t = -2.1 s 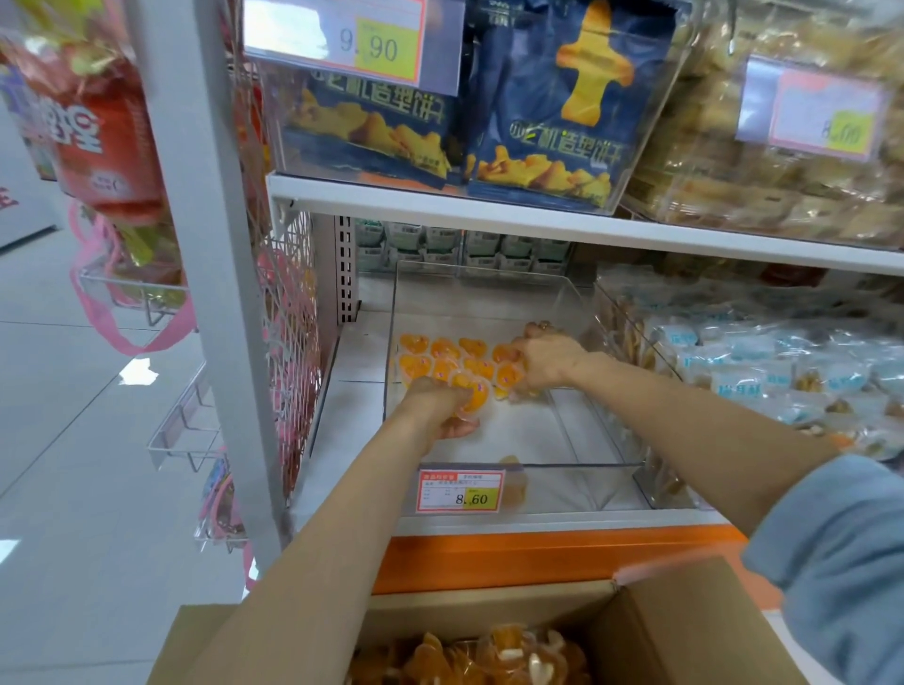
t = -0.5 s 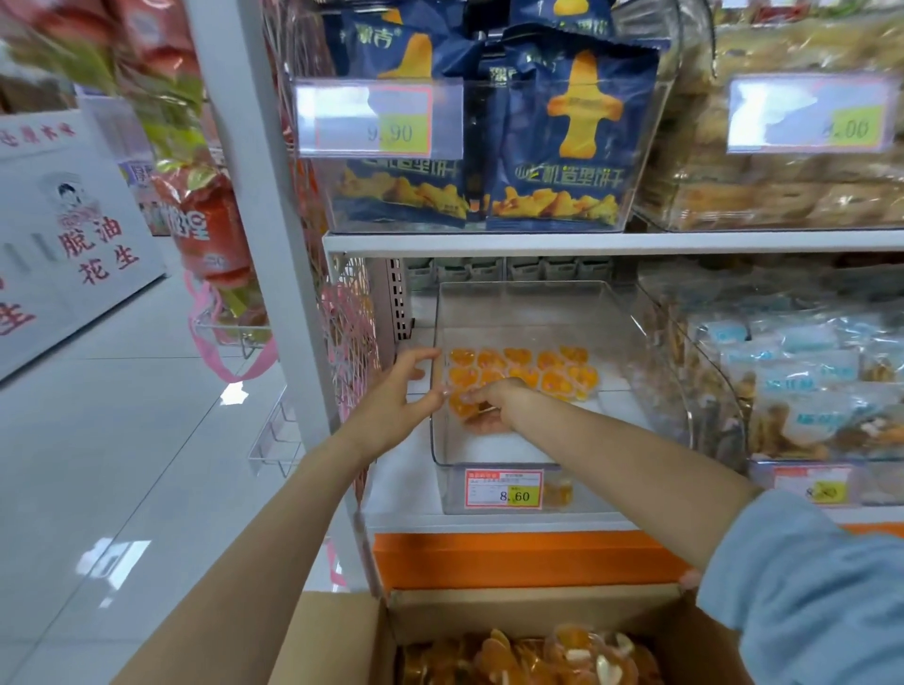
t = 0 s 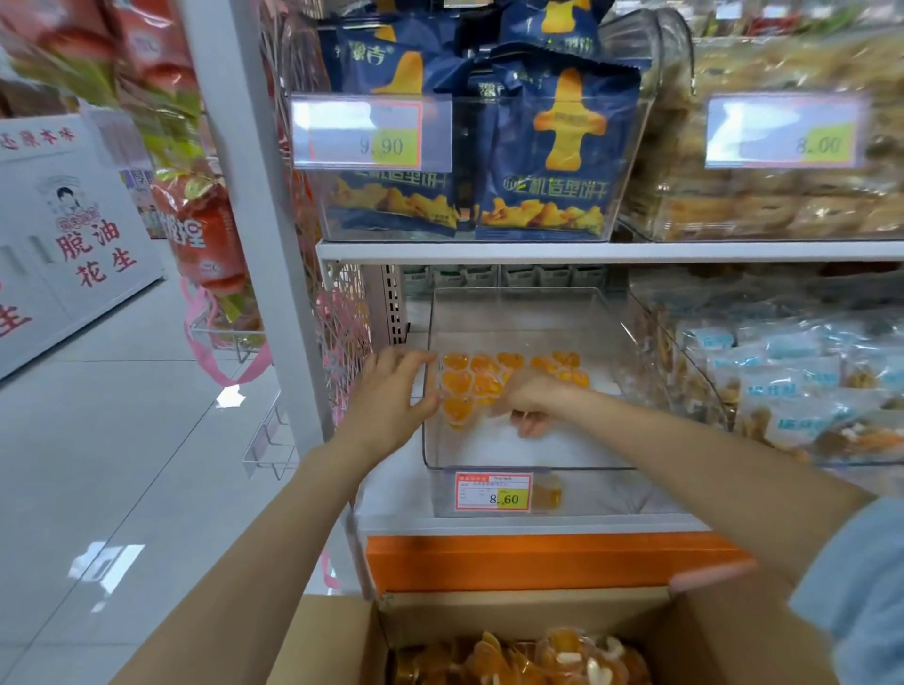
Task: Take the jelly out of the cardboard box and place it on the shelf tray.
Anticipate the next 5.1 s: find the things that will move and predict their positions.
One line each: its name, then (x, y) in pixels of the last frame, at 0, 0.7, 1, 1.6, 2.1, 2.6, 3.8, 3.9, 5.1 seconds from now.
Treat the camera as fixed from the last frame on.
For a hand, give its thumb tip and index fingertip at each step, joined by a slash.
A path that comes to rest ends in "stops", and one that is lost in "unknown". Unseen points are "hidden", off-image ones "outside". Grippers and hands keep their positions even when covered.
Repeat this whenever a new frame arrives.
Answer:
orange heart-shaped jelly cup: hidden (530, 402) (520, 412) (491, 408) stops
left hand: (440, 385)/(431, 350) (523, 421)/(505, 390) (507, 418)/(496, 413) (436, 393)/(428, 357) (436, 399)/(426, 359) (454, 407)/(451, 370) outside outside (529, 520)/(559, 498)
right hand: (481, 414)/(503, 414) (533, 391)/(536, 397) (516, 404)/(516, 410) (491, 413)/(497, 411) (491, 413)/(498, 418) (515, 384)/(510, 385) outside outside (688, 536)/(650, 429)

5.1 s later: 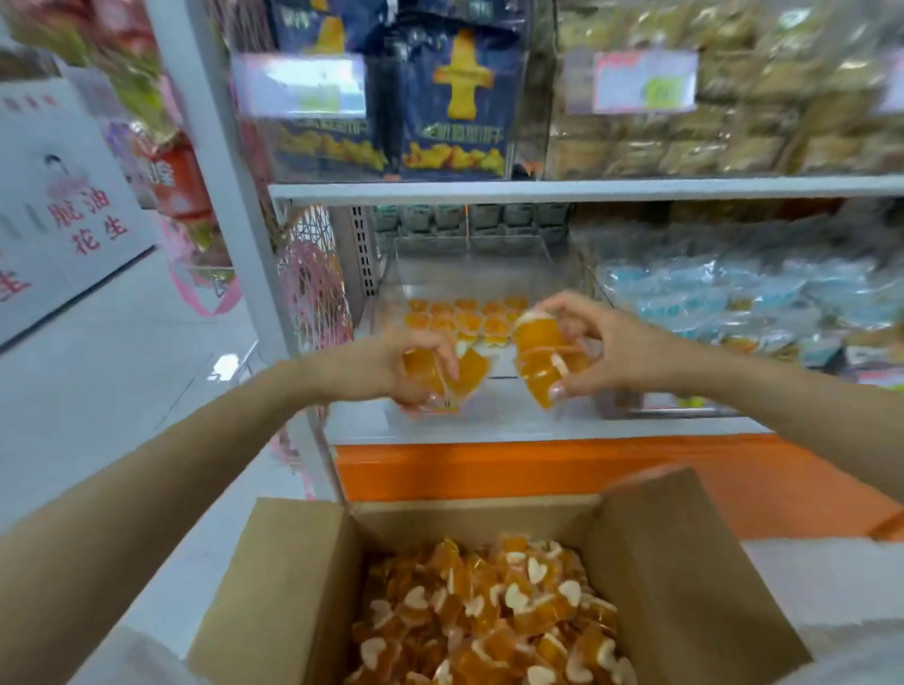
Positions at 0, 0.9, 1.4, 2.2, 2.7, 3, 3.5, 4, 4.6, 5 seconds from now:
orange heart-shaped jelly cup: (538, 336) (480, 371) (479, 363) (486, 360) (485, 359) (480, 358) (476, 340) stops
orange heart-shaped jelly cup: (468, 370) (449, 376) (449, 376) (449, 376) (449, 373) (447, 373) (449, 364) (449, 347) (470, 326) (499, 322)
orange heart-shaped jelly cup: (547, 379) (518, 383) (524, 390) stops
left hand: (437, 397)/(457, 379) (434, 332)/(444, 327) (409, 330)/(411, 313) (417, 327)/(421, 313) (459, 378)/(429, 369) (454, 375)/(435, 366) (451, 372)/(442, 354) (449, 350)/(441, 340) (458, 304)/(457, 333) (431, 384)/(439, 382)
right hand: (547, 400)/(527, 326) (472, 377)/(477, 356) (467, 358)/(484, 363) (500, 335)/(482, 343) (486, 348)/(508, 358) (481, 359)/(497, 361) (489, 350)/(493, 341) (483, 345)/(486, 342) (471, 341)/(468, 315) (490, 321)/(498, 313)

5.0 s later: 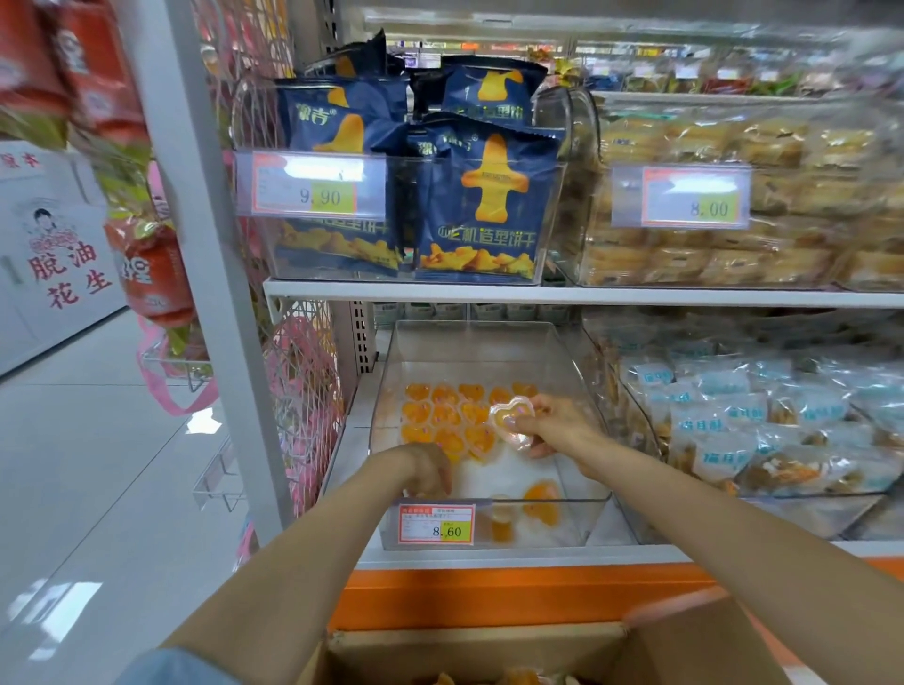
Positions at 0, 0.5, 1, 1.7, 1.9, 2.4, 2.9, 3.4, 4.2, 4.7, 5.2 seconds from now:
orange heart-shaped jelly cup: (513, 421) (524, 434) (514, 441) (515, 444) (522, 461) (514, 468) (508, 441) stops
orange heart-shaped jelly cup: (541, 501) (541, 501) (541, 501) (541, 501) (541, 501) (541, 501) (541, 501) (541, 501) (539, 485) stops
left hand: (436, 495)/(443, 488) (446, 466)/(444, 444) (422, 435)/(416, 404) stops
right hand: (504, 420)/(511, 410) (516, 435)/(527, 435) (504, 442)/(519, 445) (524, 449)/(526, 442) (522, 443)/(520, 444) (499, 484)/(526, 453) (509, 470)/(500, 405) (521, 472)/(537, 457) (554, 493)/(515, 474) (552, 501)/(511, 463) (538, 511)/(515, 459)

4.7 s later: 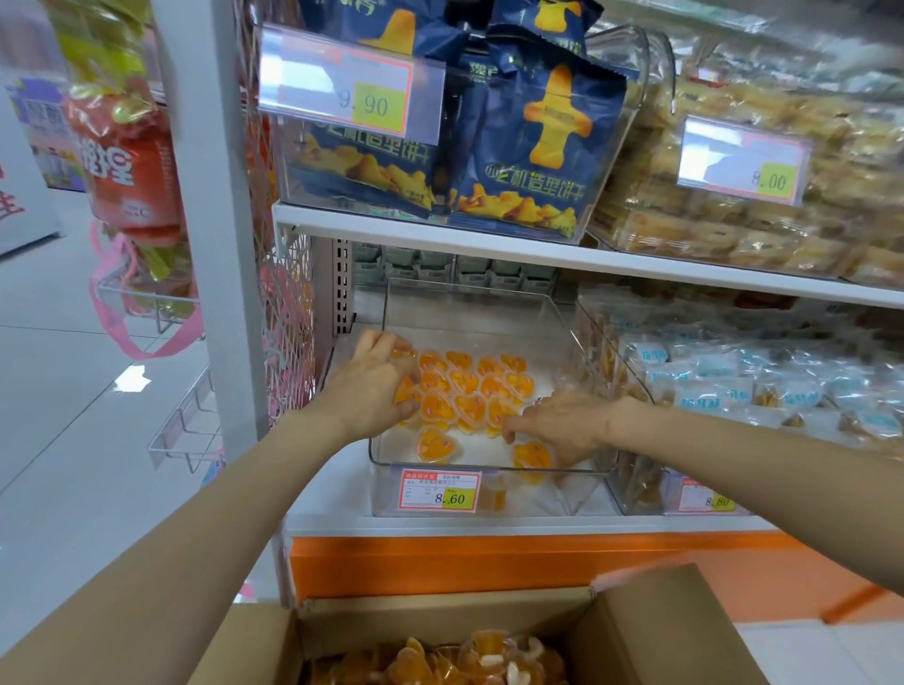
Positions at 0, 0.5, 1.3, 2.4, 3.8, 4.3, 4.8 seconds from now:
orange heart-shaped jelly cup: (533, 456) (530, 455) (526, 411) stops
orange heart-shaped jelly cup: (435, 445) (435, 445) (435, 445) (425, 445) (409, 429) stops
left hand: (423, 398)/(421, 371) (424, 395)/(422, 368) (424, 394)/(422, 367) (402, 372)/(395, 346) (404, 371)/(395, 347) (399, 370)/(396, 340) (395, 374)/(394, 352)
right hand: (546, 471)/(504, 433) (532, 481)/(508, 429) (536, 431)/(508, 380) (419, 466)/(416, 423) (401, 454)/(397, 394) (449, 408)/(437, 357) (501, 429)/(487, 392)

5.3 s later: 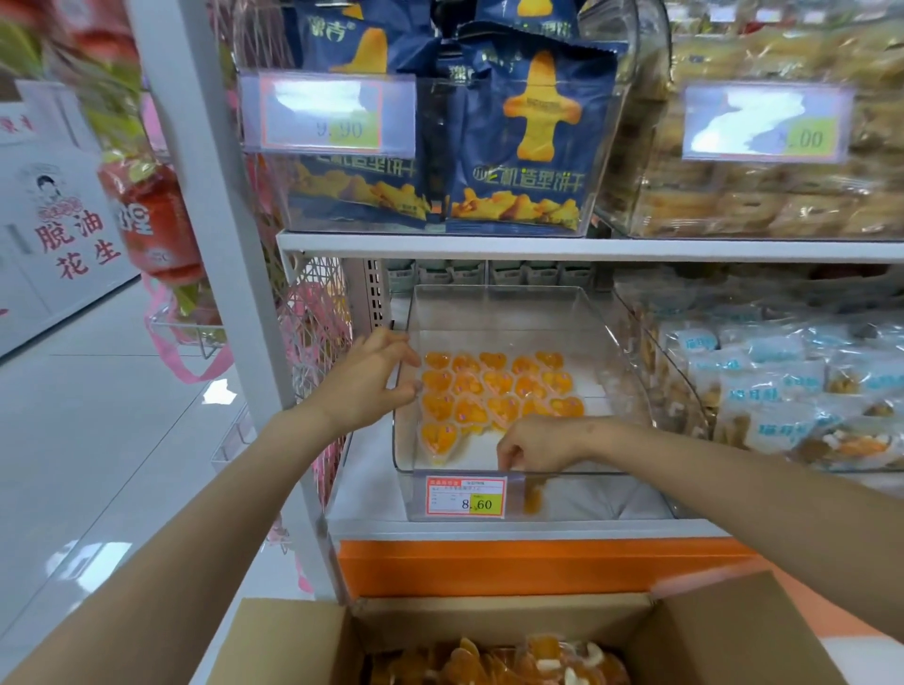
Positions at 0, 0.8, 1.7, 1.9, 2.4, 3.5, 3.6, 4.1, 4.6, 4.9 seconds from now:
orange heart-shaped jelly cup: (533, 494) (495, 358) (507, 461) (524, 467) (504, 445) (478, 440) stops
left hand: (421, 382)/(419, 357) (472, 367)/(469, 365) (438, 372)/(439, 359) (448, 382)/(446, 371) (455, 375)/(453, 373) (454, 372)/(459, 360) (470, 385)/(474, 370) outside/(490, 665) outside/(496, 661) outside/(493, 681)
right hand: (511, 471)/(501, 472) (496, 361)/(491, 356) (509, 455)/(532, 462) (520, 458)/(553, 453) (518, 438)/(518, 433) (501, 400)/(510, 398) (508, 400)/(511, 389) outside/(519, 674) outside outside

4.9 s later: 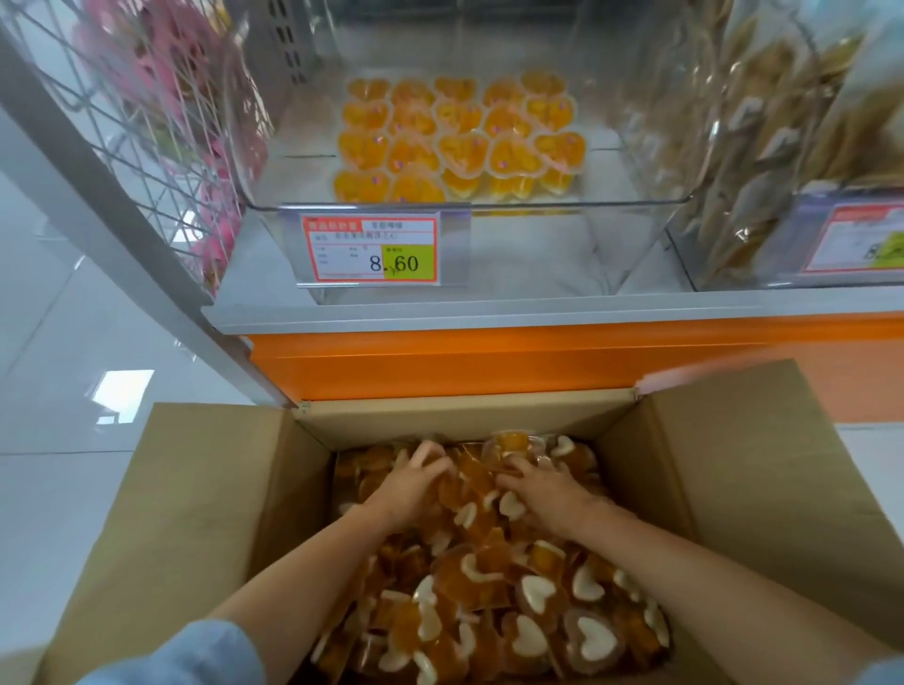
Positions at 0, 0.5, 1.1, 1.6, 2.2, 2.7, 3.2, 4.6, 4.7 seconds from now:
handful of orange jelly cups: hidden (445, 483) (446, 473) (504, 217) (498, 402) (447, 241) (416, 98) (447, 81) (440, 65)
handful of orange jelly cups: hidden hidden hidden hidden (546, 508) (573, 439) (492, 79) (520, 37) (522, 39)
left hand: (439, 498)/(456, 471) (446, 491)/(459, 481) (456, 495)/(478, 468) (523, 295)/(566, 205) (501, 452)/(540, 398) (470, 308)/(488, 219) (427, 130)/(426, 85) (472, 53)/(484, 25) (482, 1)/(489, 23)
right hand: (522, 506)/(492, 475) (512, 510)/(496, 479) (546, 487)/(519, 464) (543, 471)/(513, 456) (545, 521)/(534, 494) (566, 483)/(538, 407) (485, 85)/(514, 103) (490, 104)/(496, 7) (498, 64)/(507, 11)

